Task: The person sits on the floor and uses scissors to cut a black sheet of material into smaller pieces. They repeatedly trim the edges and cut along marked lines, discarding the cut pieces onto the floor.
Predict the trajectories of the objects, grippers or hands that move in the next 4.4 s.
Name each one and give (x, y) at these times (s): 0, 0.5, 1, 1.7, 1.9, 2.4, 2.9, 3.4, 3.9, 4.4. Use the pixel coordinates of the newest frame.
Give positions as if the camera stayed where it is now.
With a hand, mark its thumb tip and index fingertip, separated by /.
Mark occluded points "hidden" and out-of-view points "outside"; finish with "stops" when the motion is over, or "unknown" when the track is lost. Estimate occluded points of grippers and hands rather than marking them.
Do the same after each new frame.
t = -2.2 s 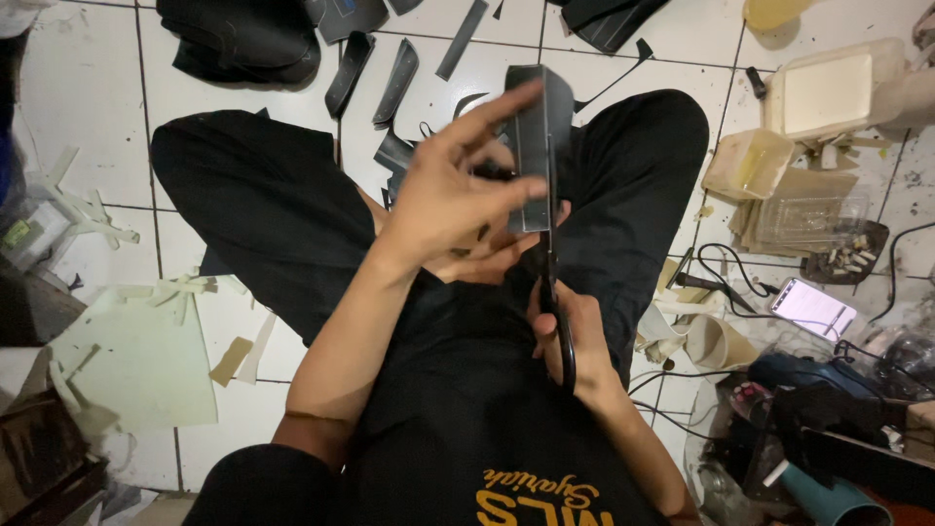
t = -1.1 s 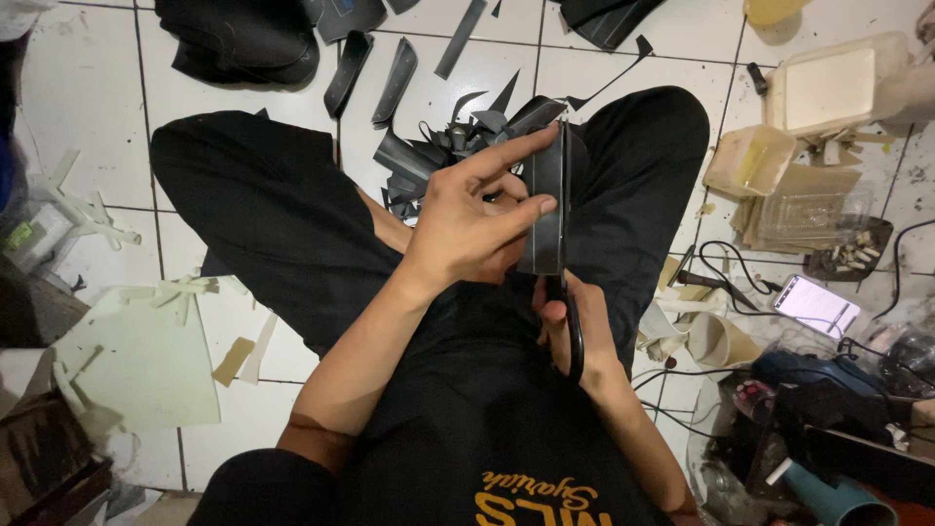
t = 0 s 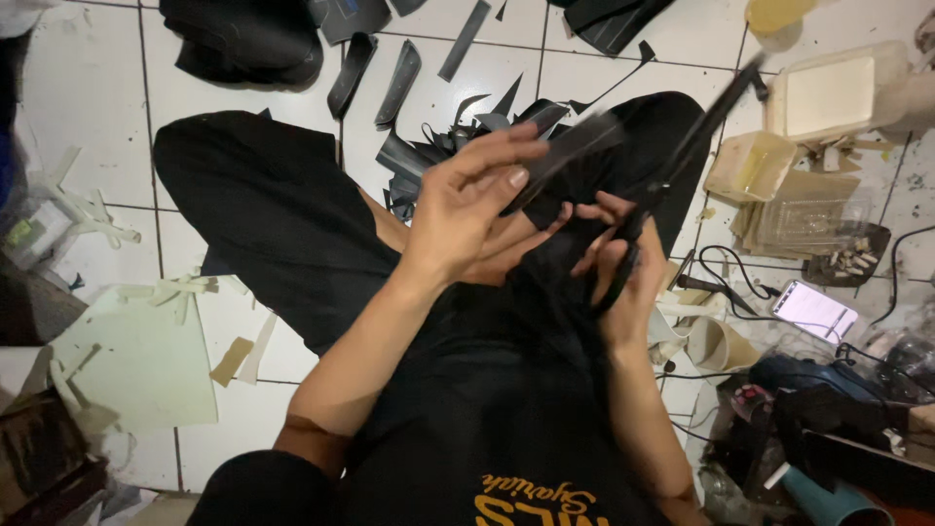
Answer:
large black scissors: (660, 190) (612, 235) (656, 155) (553, 240) (552, 241) (553, 243) (552, 247) (554, 252) (552, 254) (559, 257)
straight black strip: (562, 158) (518, 126) (603, 151) (532, 98) (534, 102) (532, 99) (532, 102) (538, 135) (531, 143) (544, 179)
left hand: (528, 171)/(538, 144) (509, 173)/(508, 162) (546, 226)/(561, 208) (531, 167)/(530, 111) (535, 176)/(539, 120) (533, 173)/(537, 119) (535, 175)/(539, 125) (539, 176)/(542, 116) (536, 174)/(531, 92) (541, 178)/(541, 110)
right hand: (621, 241)/(601, 198) (564, 270)/(592, 247) (568, 218)/(612, 201) (544, 308)/(519, 272) (547, 308)/(525, 283) (551, 318)/(526, 293) (546, 315)/(535, 305) (555, 321)/(521, 292) (541, 317)/(538, 313) (557, 316)/(541, 308)

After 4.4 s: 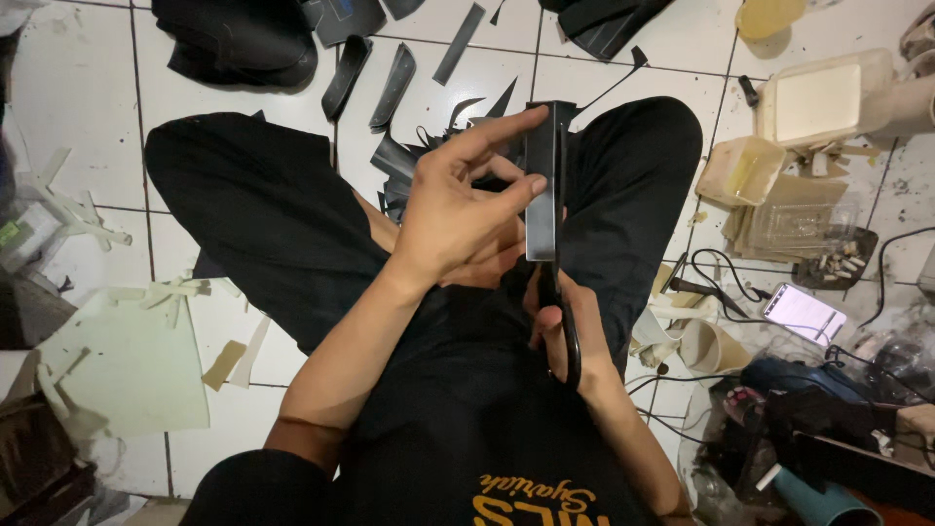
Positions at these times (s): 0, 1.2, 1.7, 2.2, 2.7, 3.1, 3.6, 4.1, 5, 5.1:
large black scissors: (557, 260) (601, 236) (595, 221) (596, 216) (591, 208) (619, 166) (546, 265) (525, 263) (534, 271) (533, 271)
straight black strip: (542, 183) (409, 171) (457, 54) stops
curved black marked piece: (533, 125) (533, 125) (533, 125) (536, 121) (498, 46) (520, 158) (393, 119) (440, 142) (456, 140) (451, 142)
left hand: (540, 181)/(540, 113) (430, 171)/(417, 148) (425, 67)/(413, 53) (530, 129)/(523, 116) (474, 42)/(455, 59) (509, 162)/(500, 141) (471, 151)/(470, 94) (496, 197)/(505, 133) (503, 204)/(512, 139) (505, 204)/(511, 131)
right hand: (554, 319)/(538, 311) (581, 238)/(561, 279) (590, 223)/(563, 259) (588, 220)/(559, 248) (575, 222)/(557, 243) (539, 215)/(559, 206) (537, 315)/(509, 281) (532, 346)/(513, 316) (531, 345)/(526, 333) (531, 346)/(528, 339)

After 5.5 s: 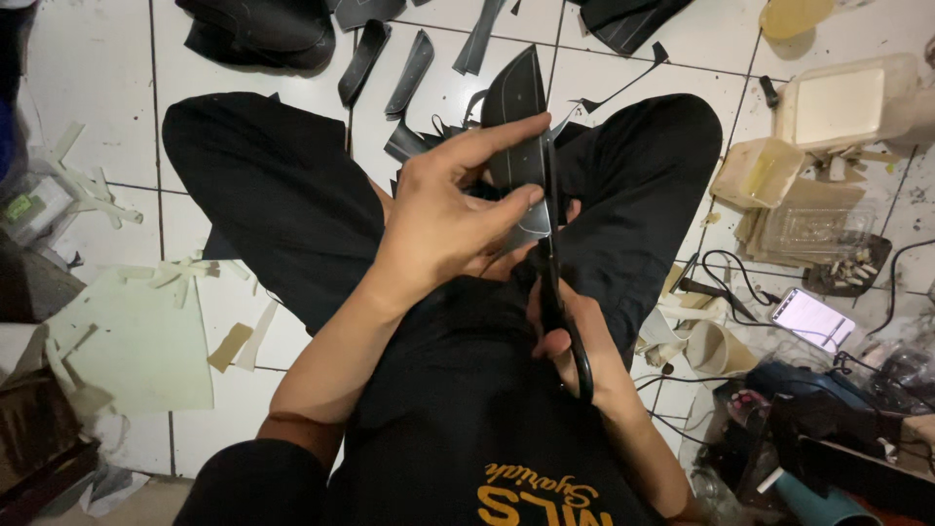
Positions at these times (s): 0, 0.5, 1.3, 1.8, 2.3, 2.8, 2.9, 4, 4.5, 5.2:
large black scissors: (552, 256) (555, 263) (556, 267) (563, 276) (560, 286) (652, 171) (688, 177) (553, 241) (558, 247) (558, 250)
curved black marked piece: (519, 143) (516, 146) (524, 186) (537, 213) (538, 211) (501, 282) (505, 227) (461, 102) (472, 102) (504, 99)
left hand: (532, 191)/(540, 119) (534, 194)/(540, 124) (528, 195)/(524, 121) (533, 217)/(537, 143) (535, 219)/(541, 146) (503, 253)/(540, 199) (479, 197)/(509, 183) (532, 155)/(511, 106) (537, 156)/(523, 107) (542, 166)/(541, 106)
right hand: (558, 338)/(538, 334) (554, 341)/(545, 336) (552, 335)/(539, 326) (565, 337)/(538, 325) (539, 305)/(539, 322) (562, 258)/(591, 236) (579, 231)/(609, 215) (559, 318)/(530, 289) (563, 321)/(543, 310) (566, 330)/(535, 317)

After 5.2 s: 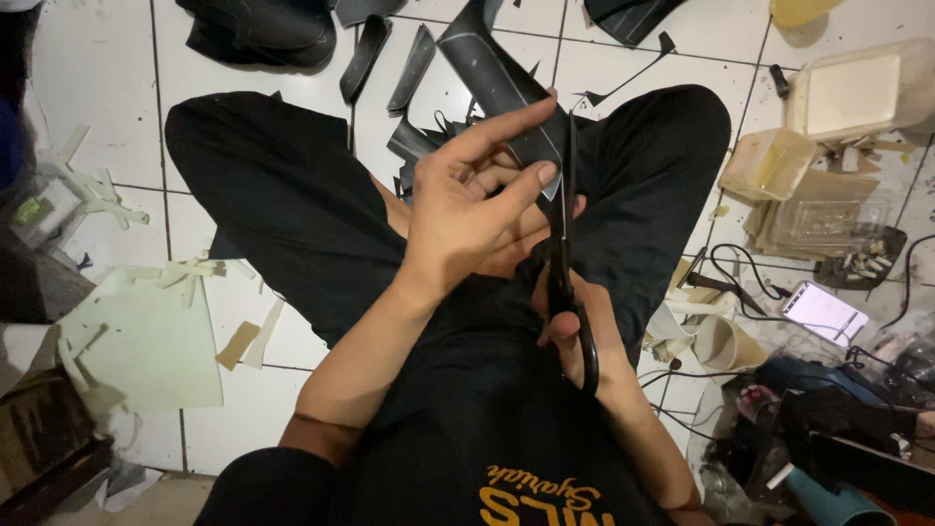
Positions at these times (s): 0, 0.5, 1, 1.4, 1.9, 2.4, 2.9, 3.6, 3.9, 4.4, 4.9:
large black scissors: (564, 248) (562, 254) (563, 251) (568, 251) (570, 249) (571, 252) (577, 251) (577, 247) (573, 248) (558, 258) (601, 227)
curved black marked piece: (507, 99) (532, 94) (547, 118) (548, 122) (556, 155) (554, 166) (560, 203) (546, 210) (519, 212) (483, 218) (453, 167)
left hand: (547, 164)/(546, 103) (544, 164)/(566, 95) (550, 168)/(563, 88) (550, 174)/(565, 97) (560, 170)/(562, 82) (560, 180)/(559, 89) (568, 198)/(573, 110) (564, 154)/(566, 178) (554, 157)/(551, 180) (538, 168)/(522, 193) (459, 139)/(469, 144)
right hand: (573, 331)/(541, 316) (566, 334)/(553, 333) (570, 340)/(538, 328) (563, 334)/(550, 326) (568, 331)/(546, 323) (564, 326)/(552, 322) (576, 325)/(545, 314) (575, 328)/(536, 310) (583, 340)/(545, 330) (564, 343)/(551, 341) (590, 238)/(571, 276)

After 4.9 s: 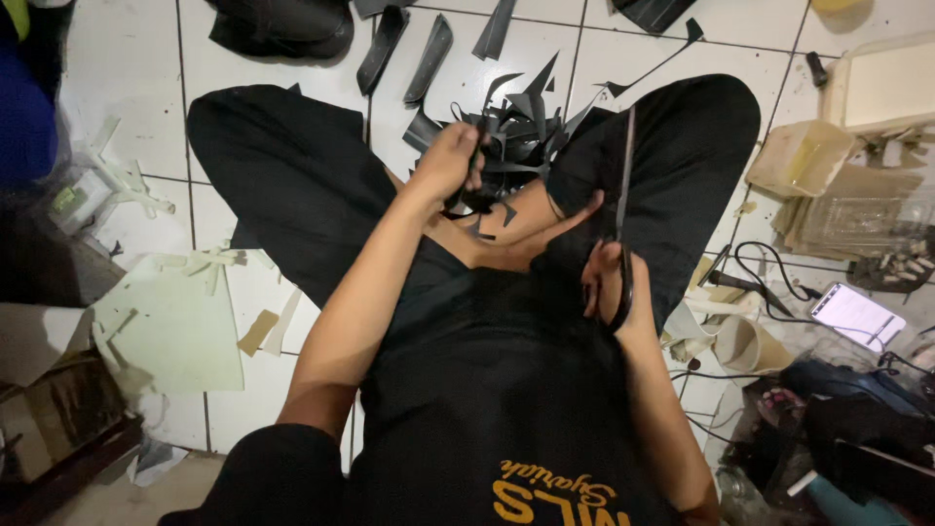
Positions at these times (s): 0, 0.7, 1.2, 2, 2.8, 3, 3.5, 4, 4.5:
large black scissors: (619, 226) (622, 206) (621, 197) (621, 185) (699, 157) (713, 164) (693, 186) (718, 218) (611, 245)
curved black marked piece: (470, 164) (435, 50) (435, 40) (440, 69) stops
large black sheet with marked lines: (654, 13) (654, 13) (654, 13) outside (648, 130) (621, 146) (578, 215) (578, 154) (396, 74)
left hand: (477, 135)/(487, 141) (424, 53)/(423, 45) (424, 69)/(420, 46) (638, 2)/outside (521, 175)/(531, 164) (502, 203)/(496, 190) (506, 176)/(519, 176) (432, 154)/(453, 187) (442, 128)/(417, 63)
right hand: (607, 238)/(587, 276) (627, 213)/(595, 251) (622, 203)/(590, 250) (576, 206)/(578, 228) (611, 177)/(638, 181) (605, 175)/(638, 170) (596, 229)/(613, 187) (610, 199)/(638, 205) (609, 283)/(565, 274)

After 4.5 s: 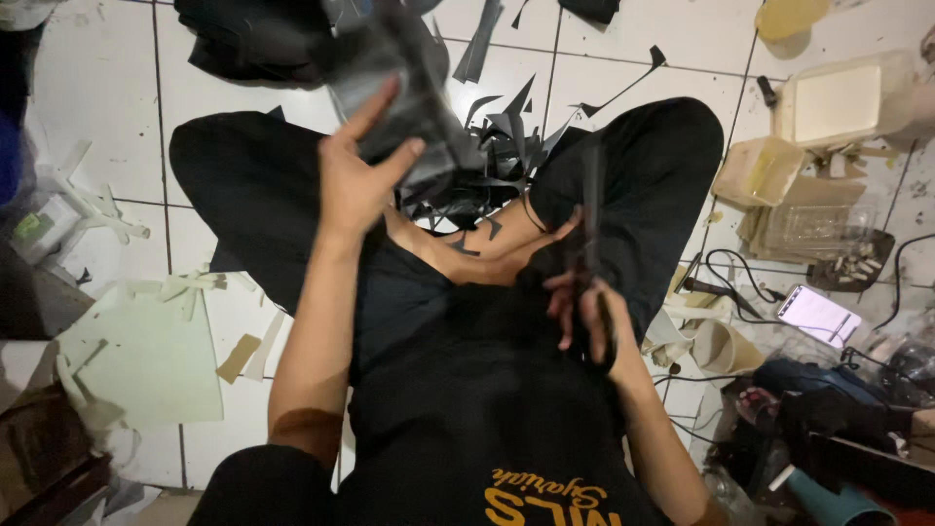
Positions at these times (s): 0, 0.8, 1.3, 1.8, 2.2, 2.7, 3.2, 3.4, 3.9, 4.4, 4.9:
large black scissors: (590, 256) (557, 275) (564, 261) (571, 269) (557, 276) (559, 272) (564, 266) (558, 281) (582, 309) (589, 290) (567, 226)
large black sheet with marked lines: (394, 95) (518, 94) (529, 97) (549, 100) (525, 110) (523, 132) (535, 152) (516, 180) (522, 211) (531, 216) (482, 140)
left hand: (424, 147)/(399, 84) (446, 175)/(425, 91) (474, 202)/(450, 146) (482, 175)/(438, 95) (454, 173)/(437, 86) (462, 187)/(450, 103) (475, 195)/(472, 137) (454, 189)/(452, 148) (497, 217)/(500, 154) (514, 222)/(524, 168) (470, 144)/(476, 104)
right hand: (591, 292)/(547, 286) (592, 345)/(513, 304) (585, 335)/(512, 272) (618, 335)/(517, 338) (582, 354)/(550, 353) (589, 351)/(545, 349) (569, 332)/(544, 341) (568, 347)/(549, 348) (586, 336)/(550, 344) (574, 290)/(546, 318) (556, 244)/(539, 278)

